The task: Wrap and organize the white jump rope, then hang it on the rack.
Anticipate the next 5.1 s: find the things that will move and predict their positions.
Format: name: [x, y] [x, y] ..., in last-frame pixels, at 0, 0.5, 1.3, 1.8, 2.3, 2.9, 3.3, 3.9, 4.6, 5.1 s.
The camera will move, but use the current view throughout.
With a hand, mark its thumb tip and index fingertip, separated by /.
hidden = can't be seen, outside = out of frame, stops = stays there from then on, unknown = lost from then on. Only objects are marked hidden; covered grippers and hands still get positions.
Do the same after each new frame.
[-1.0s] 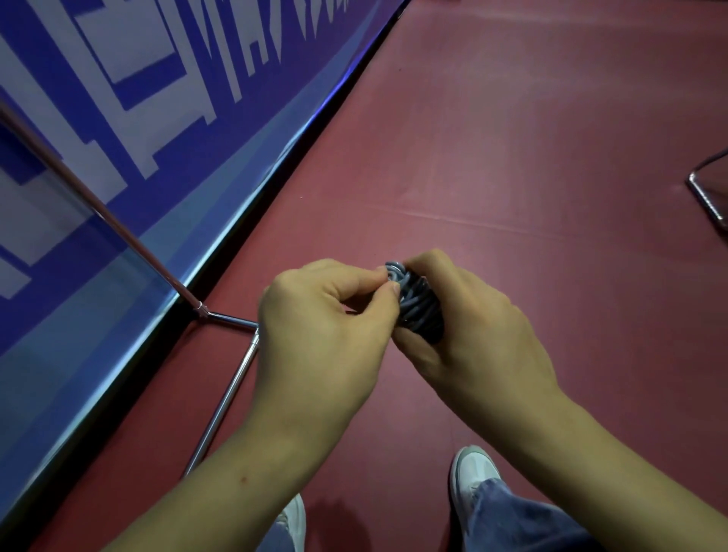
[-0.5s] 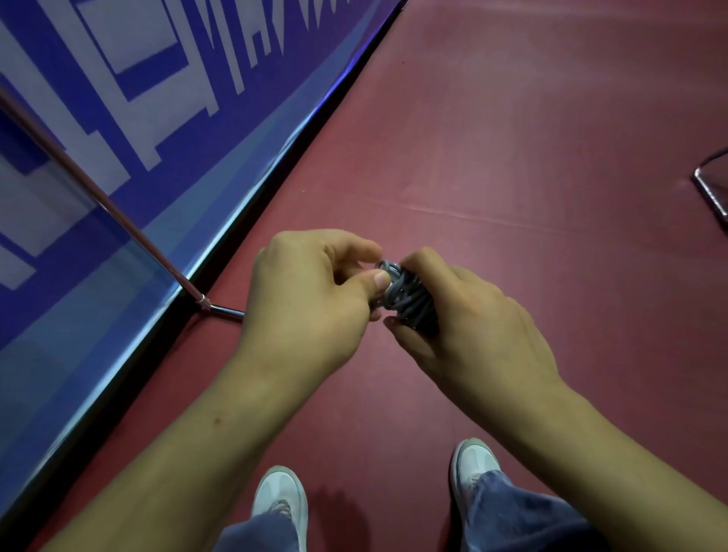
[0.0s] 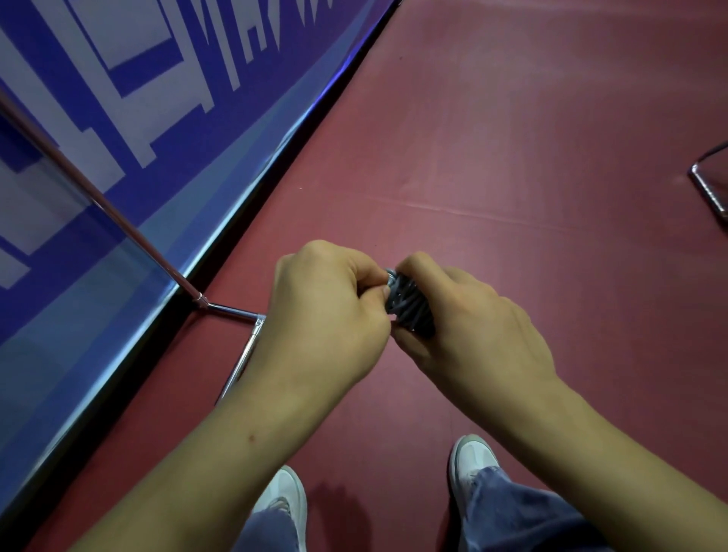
coiled grey jump rope with white handles: [409, 304] [397, 312] [400, 312] [409, 314] [399, 327] [399, 331] [395, 333] [385, 321] [40, 78] hidden
left hand: [382, 285]/[392, 286] [366, 294]/[361, 276] [372, 296]/[367, 297] [389, 273]/[381, 293] [378, 304]/[379, 310] [371, 296]/[375, 311] [364, 265]/[374, 272] [343, 230]/[351, 206] outside unknown
right hand: [383, 327]/[404, 290] [378, 335]/[391, 295] [376, 337]/[396, 301] [385, 341]/[402, 299] [380, 355]/[397, 315] [383, 357]/[397, 317] [362, 354]/[380, 332] [342, 341]/[356, 300] [14, 157]/outside unknown

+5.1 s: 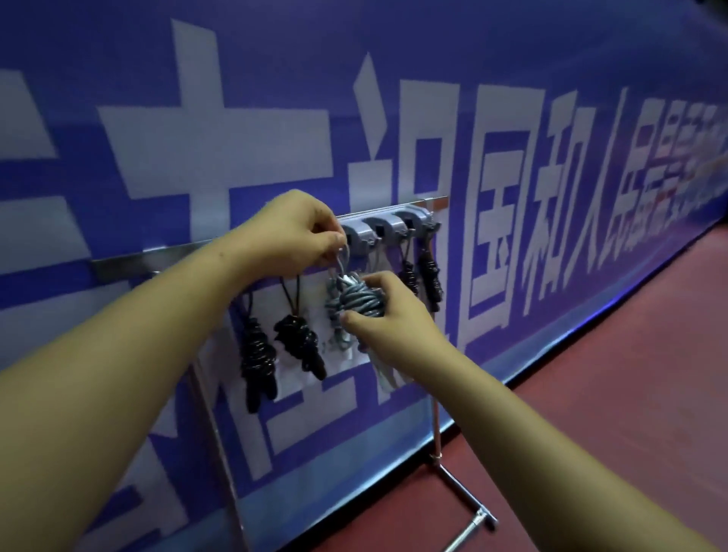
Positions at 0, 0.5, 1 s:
coiled grey jump rope with white handles: [363, 300] [250, 312] [244, 332]
left hand: [346, 238]/[347, 249] [233, 250]/[237, 264] [239, 267]/[236, 275]
right hand: [346, 316]/[358, 288] [235, 323]/[248, 302] [227, 342]/[248, 315]

